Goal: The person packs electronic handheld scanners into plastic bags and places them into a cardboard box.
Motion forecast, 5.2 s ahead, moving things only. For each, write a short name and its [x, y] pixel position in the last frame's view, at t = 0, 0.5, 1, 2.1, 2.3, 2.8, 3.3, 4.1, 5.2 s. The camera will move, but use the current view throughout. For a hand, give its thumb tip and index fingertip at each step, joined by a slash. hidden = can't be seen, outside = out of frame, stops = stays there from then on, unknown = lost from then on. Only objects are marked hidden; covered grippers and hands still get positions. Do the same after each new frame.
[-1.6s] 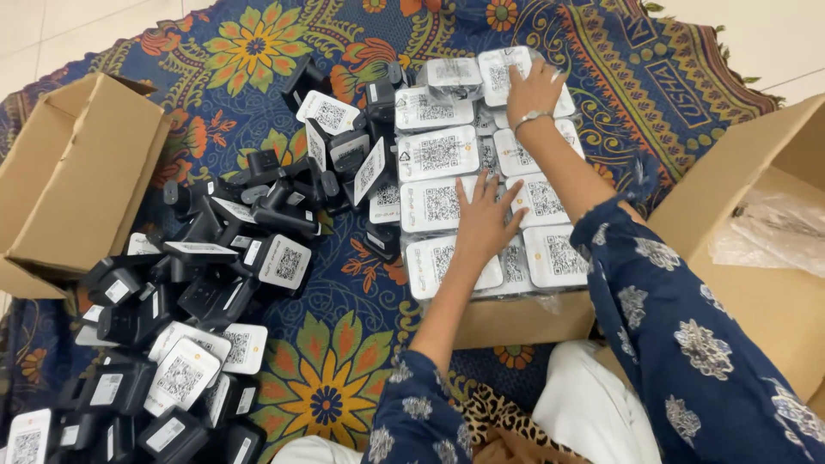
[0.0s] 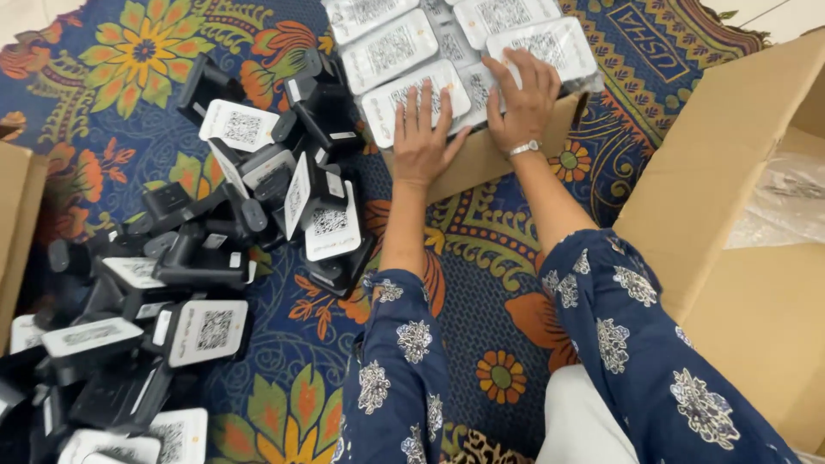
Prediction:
cardboard box packed with bagged scanners: [470, 84] [447, 23] [432, 12] [486, 193] stops
open cardboard box with one plastic bag inside: [741, 245] [741, 245] [741, 245] [768, 214] [774, 247] [706, 259] [697, 260] [768, 281] outside
left hand: [468, 125]/[445, 89] outside outside [688, 298]/[652, 277] [788, 303]/[754, 293] [527, 319]/[523, 296] [545, 327]/[543, 318] [595, 353]/[592, 352] [449, 327]/[465, 309]

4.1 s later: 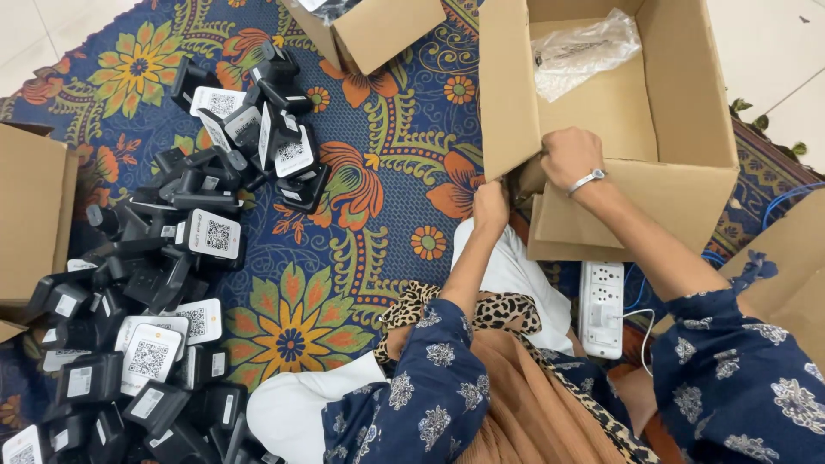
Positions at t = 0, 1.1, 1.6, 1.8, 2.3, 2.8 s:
open cardboard box with one plastic bag inside: [606, 122] [558, 110] [387, 135] [395, 139] [435, 127] [478, 117]
left hand: [500, 190]/[500, 193] [391, 178]/[404, 171] [292, 191]/[310, 175] [353, 187]/[371, 179] [364, 189]/[372, 182] [345, 205]/[339, 199]
right hand: [547, 153]/[551, 152] [536, 32]/[544, 29] [461, 170]/[458, 165] [484, 181]/[475, 175] [556, 164]/[538, 158] [589, 137]/[570, 128]

